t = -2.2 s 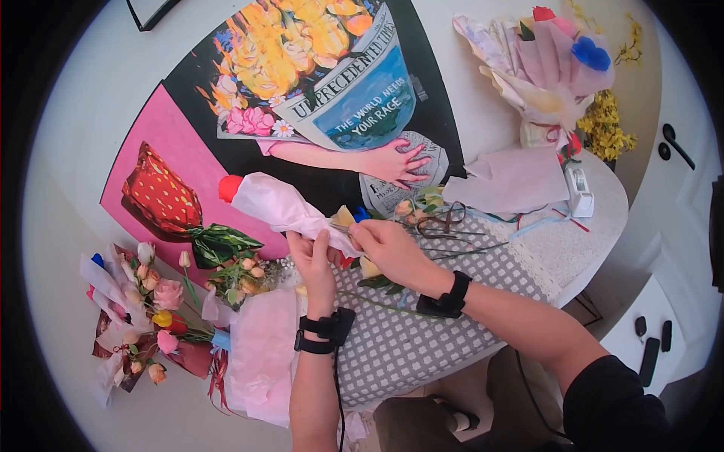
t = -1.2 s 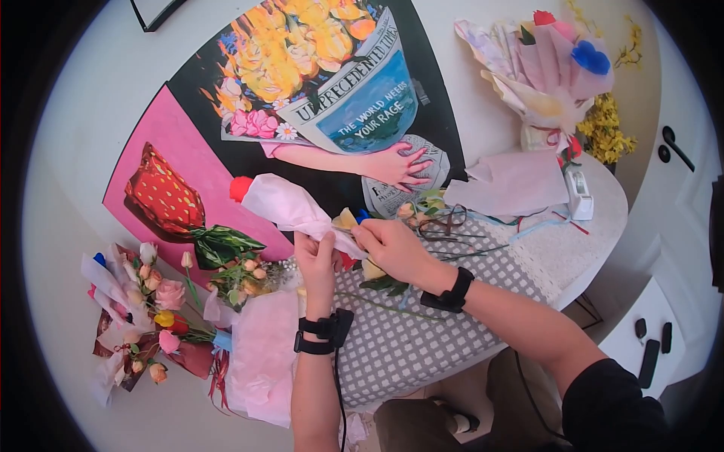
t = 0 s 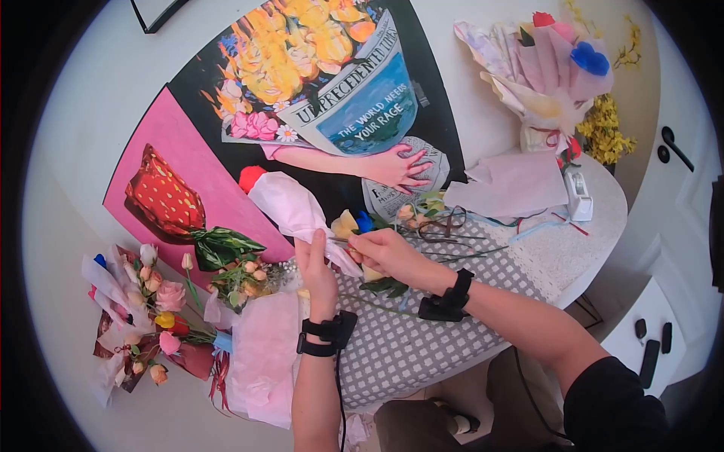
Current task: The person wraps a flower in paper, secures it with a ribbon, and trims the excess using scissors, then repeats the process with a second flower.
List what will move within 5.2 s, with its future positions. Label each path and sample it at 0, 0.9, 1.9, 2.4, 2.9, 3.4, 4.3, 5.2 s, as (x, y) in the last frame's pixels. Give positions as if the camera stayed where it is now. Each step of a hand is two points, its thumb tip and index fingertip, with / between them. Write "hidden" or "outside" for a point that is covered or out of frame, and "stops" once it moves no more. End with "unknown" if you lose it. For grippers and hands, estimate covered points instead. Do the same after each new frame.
red rose: (250, 177) (266, 181) (266, 187) (260, 189) (258, 186) (266, 172) (289, 159) (299, 143)
pale pink wrapping sheet: (297, 216) (308, 217) (309, 215) (308, 212) (307, 210) (312, 205) (332, 208) (340, 198)
small yellow snips: (342, 241) (344, 239) (345, 234) (347, 228) (346, 229) (349, 224) (372, 225) (380, 216)
left hand: (315, 228)/(316, 220) (315, 229)/(322, 223) (315, 228)/(328, 223) (327, 229)/(329, 217) (333, 227)/(325, 219) (340, 229)/(335, 219) (342, 244)/(349, 223) (356, 242)/(350, 216)
right hand: (350, 235)/(356, 261) (352, 236)/(359, 262) (354, 232)/(358, 257) (358, 222)/(355, 249) (357, 229)/(368, 243) (360, 225)/(370, 238) (351, 236)/(367, 235) (360, 217)/(363, 224)

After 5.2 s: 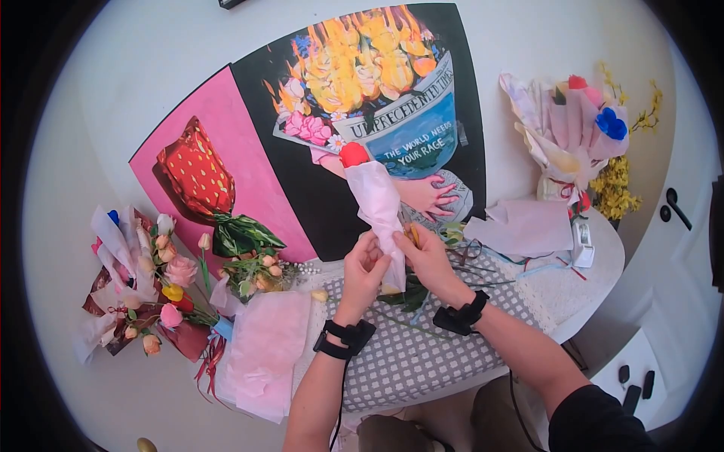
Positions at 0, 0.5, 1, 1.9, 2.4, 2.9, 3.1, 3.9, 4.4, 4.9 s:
red rose: (354, 155) (347, 155) (359, 151) (344, 165) (347, 164) (357, 159) (359, 155) (316, 187) (308, 191) (316, 192)
pale pink wrapping sheet: (381, 212) (377, 213) (382, 207) (375, 211) (377, 213) (381, 211) (382, 209) (361, 226) (356, 227) (352, 229)
small yellow snips: (414, 235) (412, 234) (415, 231) (409, 232) (410, 232) (414, 231) (415, 231) (413, 234) (411, 237) (400, 247)
left hand: (388, 255)/(386, 230) (386, 255)/(387, 233) (386, 254)/(377, 232) (389, 262)/(390, 254) (387, 263)/(387, 256) (383, 258)/(382, 252) (378, 255)/(377, 252) (380, 251)/(381, 243) (378, 249)/(376, 237) (365, 244)/(369, 239)
right hand: (397, 232)/(396, 239) (395, 234)/(392, 240) (399, 230)/(402, 234) (397, 237)/(405, 239) (399, 235)/(404, 237) (400, 232)/(402, 241) (401, 229)/(401, 241) (388, 236)/(384, 246) (389, 243)/(395, 242) (378, 254)/(383, 255)

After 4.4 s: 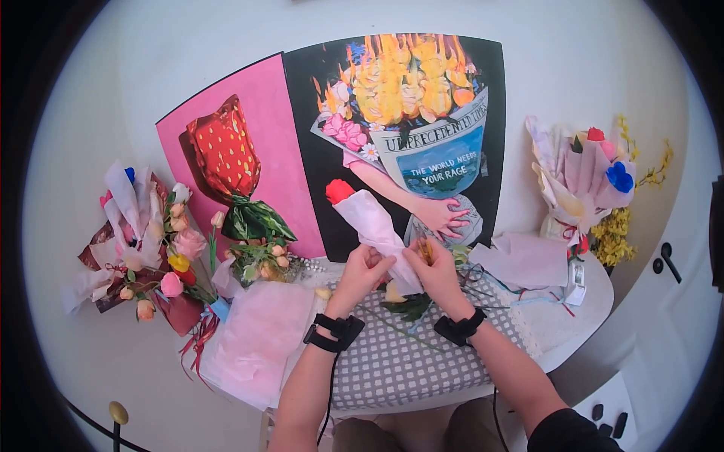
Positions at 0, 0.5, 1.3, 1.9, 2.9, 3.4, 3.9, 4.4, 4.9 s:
red rose: (338, 191) (347, 193) (377, 176) (392, 177) (350, 190) (415, 193) (442, 229) (455, 234) (493, 218)
pale pink wrapping sheet: (377, 233) (374, 234) (389, 235) (404, 228) (386, 237) (385, 244) (376, 239) (353, 232) (388, 253)
small yellow snips: (425, 251) (413, 259) (416, 258) (428, 254) (424, 253) (432, 252) (439, 251) hidden hidden
left hand: (394, 257)/(393, 246) (382, 250)/(385, 246) (377, 255)/(386, 246) (400, 270)/(399, 262) (387, 256)/(391, 250) (357, 248)/(365, 239) (336, 243)/(336, 246) (295, 240)/(297, 231) (344, 242)/(347, 238)
right hand: (405, 253)/(410, 254) (395, 261)/(398, 264) (399, 258)/(401, 265) (411, 249)/(409, 254) (406, 248)/(411, 259) (410, 255)/(425, 245) (417, 253)/(435, 249) (437, 239)/(444, 237) (483, 222)/(488, 220)

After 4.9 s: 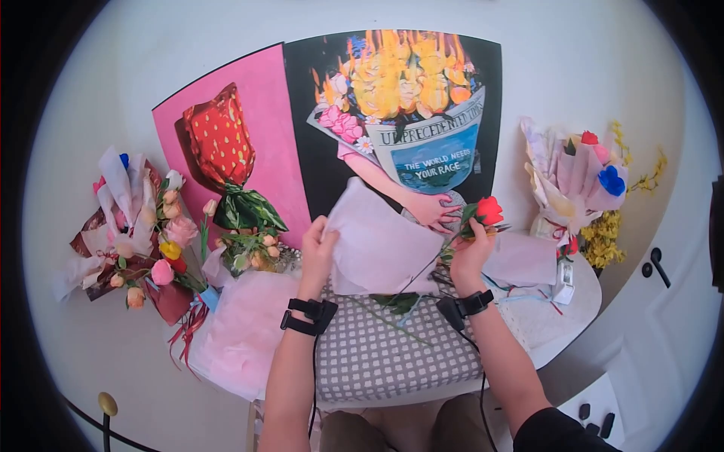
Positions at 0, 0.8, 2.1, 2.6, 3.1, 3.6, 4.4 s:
red rose: (484, 215) (425, 214) (334, 282) stops
pale pink wrapping sheet: (379, 245) (257, 298) (256, 310) stops
blue rose in pink paper with red ribbon: (605, 194) (605, 194) (605, 194) (605, 194) (605, 194) (613, 179) (421, 220)
left hand: (336, 233)/(339, 229) (219, 254)/(224, 233) (393, 281)/(389, 291) (407, 273)/(393, 274) (403, 266)/(389, 270) (399, 263)/(387, 269) (394, 246)/(401, 261)
right hand: (475, 217)/(479, 216) (425, 227)/(434, 225) (426, 226)/(418, 238) (460, 249)/(464, 242) (558, 197)/(568, 185) (621, 170)/(629, 172) (431, 188)/(431, 194)

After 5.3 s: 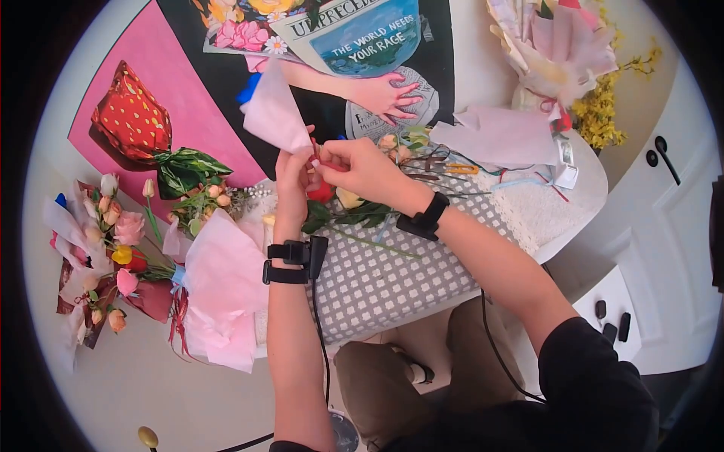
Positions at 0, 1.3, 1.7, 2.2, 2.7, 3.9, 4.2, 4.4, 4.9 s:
blue rose in pink paper with red ribbon: (274, 113) (265, 123) (270, 122) (261, 119) (263, 130) (265, 124) (267, 128) (267, 131) (269, 125)
left hand: (299, 144)/(313, 130) (288, 137)/(308, 141) (298, 136)/(314, 137) (290, 135)/(304, 128) stops
right hand: (320, 172)/(331, 171) (316, 161)/(320, 151) (320, 165)/(320, 161) (316, 173)/(319, 164) (324, 153)/(329, 156) (317, 166)/(319, 162) (318, 173)/(322, 167) (318, 173)/(321, 168) (319, 166)/(320, 161)

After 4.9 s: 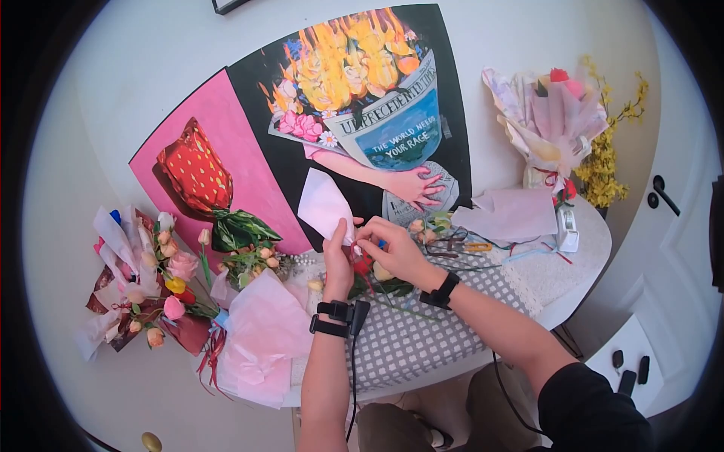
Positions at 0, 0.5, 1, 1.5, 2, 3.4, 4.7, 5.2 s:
blue rose in pink paper with red ribbon: (324, 207) (319, 205) (301, 218) (284, 234) (304, 215) (299, 218) (337, 189) (334, 191)
left hand: (340, 218)/(357, 218) (337, 219)/(351, 219) (321, 220)/(339, 217) (307, 230)/(321, 223) (325, 222)/(340, 221) (323, 222)/(334, 223) (358, 224)/(364, 225) (365, 228)/(365, 227)
right hand: (363, 244)/(363, 239) (365, 242)/(366, 241) (364, 242)/(375, 247) (368, 228)/(380, 250) (363, 235)/(363, 238) (359, 247)/(359, 245) (373, 220)/(370, 238) (369, 224)/(368, 236)

